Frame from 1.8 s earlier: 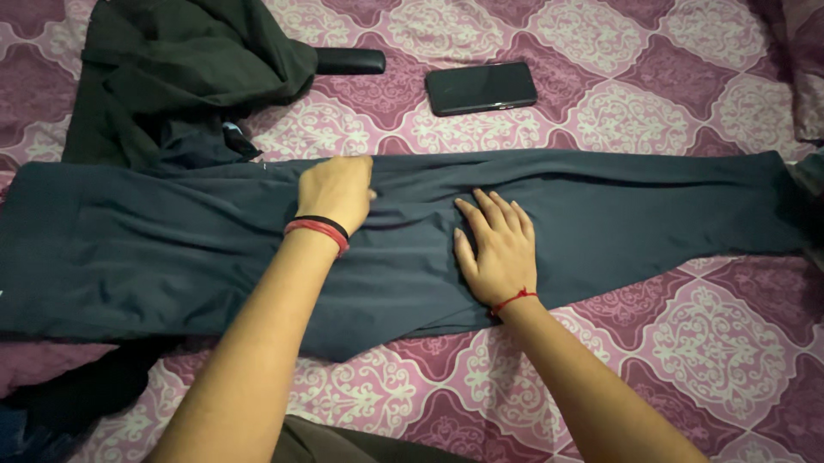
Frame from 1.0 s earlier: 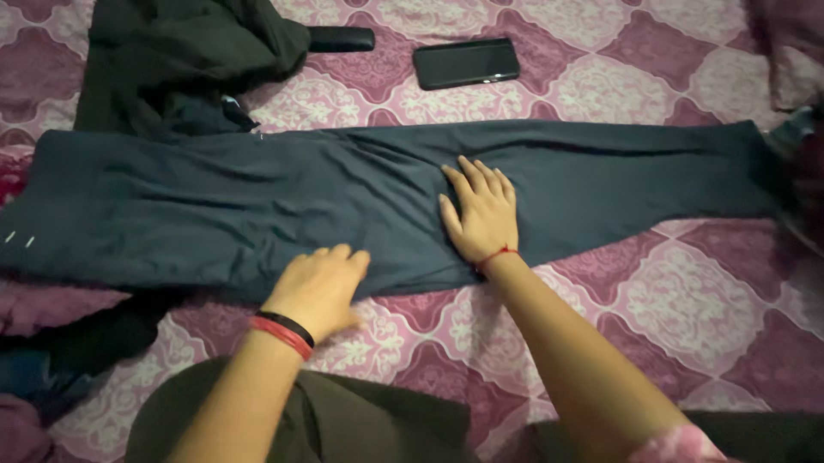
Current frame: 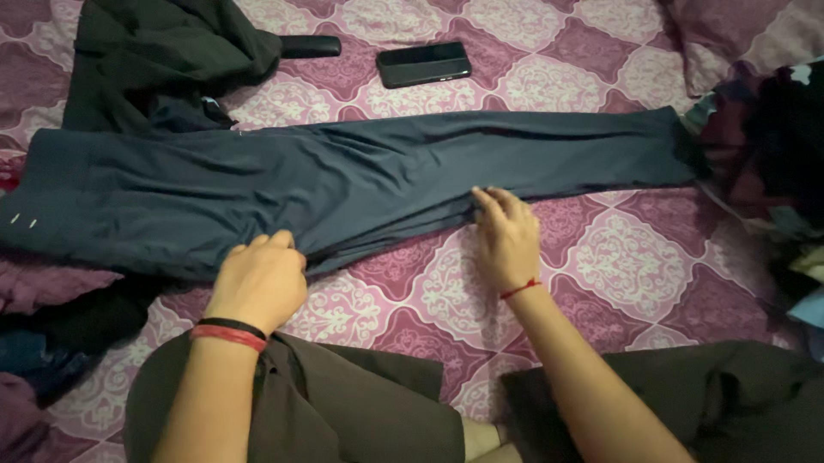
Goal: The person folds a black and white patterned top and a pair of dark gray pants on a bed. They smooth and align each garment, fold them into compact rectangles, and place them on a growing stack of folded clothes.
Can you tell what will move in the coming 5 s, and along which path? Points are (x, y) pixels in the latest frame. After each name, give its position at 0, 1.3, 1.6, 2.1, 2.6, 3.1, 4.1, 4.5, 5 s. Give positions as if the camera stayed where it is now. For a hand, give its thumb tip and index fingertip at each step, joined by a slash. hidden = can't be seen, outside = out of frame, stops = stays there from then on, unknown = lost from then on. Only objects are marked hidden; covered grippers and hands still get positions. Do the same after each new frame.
dark gray pants: (348, 190) (346, 193) (356, 179) (341, 182) (316, 175) (273, 189) (396, 208) (494, 238) (488, 239)
left hand: (295, 272)/(298, 273) (305, 211)/(300, 185) (312, 209)/(313, 198) (311, 208)/(310, 198) (301, 174)/(307, 180) (295, 190)/(268, 176) (400, 237)/(394, 215) (511, 256)/(483, 237) (519, 228)/(493, 223)
right hand: (483, 222)/(476, 190) (569, 206)/(566, 188) (653, 180)/(641, 183) (657, 139)/(653, 144) (415, 159)/(414, 154) (461, 134)/(499, 101) (617, 183)/(607, 168) (723, 244)/(712, 224) (680, 247)/(713, 208)

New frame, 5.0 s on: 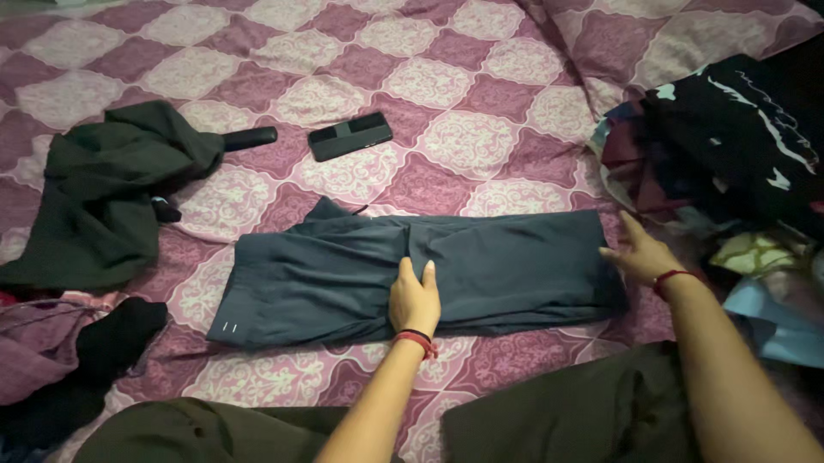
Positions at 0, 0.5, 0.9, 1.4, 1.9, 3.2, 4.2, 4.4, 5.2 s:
dark gray pants: (418, 277) (410, 277) (380, 274) (351, 278) (352, 281) (457, 253) (467, 265) (475, 269) (602, 276)
left hand: (430, 263)/(412, 262) (300, 247)/(292, 241) (258, 242)/(259, 256) (252, 249)/(244, 237) (253, 257)/(224, 250) (377, 285)/(374, 258) (403, 335)/(409, 307) (396, 343)/(405, 322) (461, 307)/(458, 286)
right hand: (602, 254)/(624, 212) (548, 292)/(544, 252) (534, 287)/(529, 256) (513, 271)/(509, 243) (508, 265)/(500, 254) (515, 234)/(509, 228) (535, 253)/(560, 253) (539, 246)/(561, 250) (646, 237)/(638, 217)

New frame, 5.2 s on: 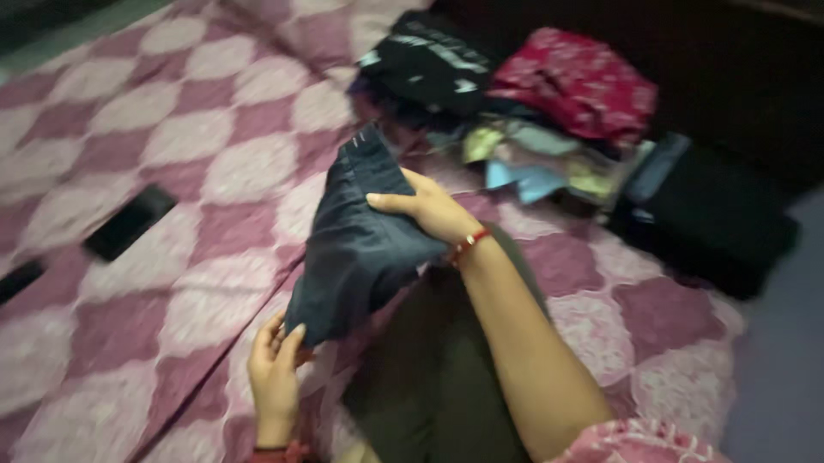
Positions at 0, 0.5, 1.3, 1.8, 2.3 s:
dark gray pants: (360, 244) (729, 211) (777, 181) (762, 186) (758, 165)
left hand: (298, 333)/(288, 316) (530, 246)/(530, 221) (608, 242)/(611, 237) (600, 248)/(598, 233) (606, 210)/(601, 190)
right hand: (374, 197)/(368, 185) outside/(783, 171) (762, 213)/(751, 206) (754, 227)/(734, 218) (655, 190)/(656, 168)

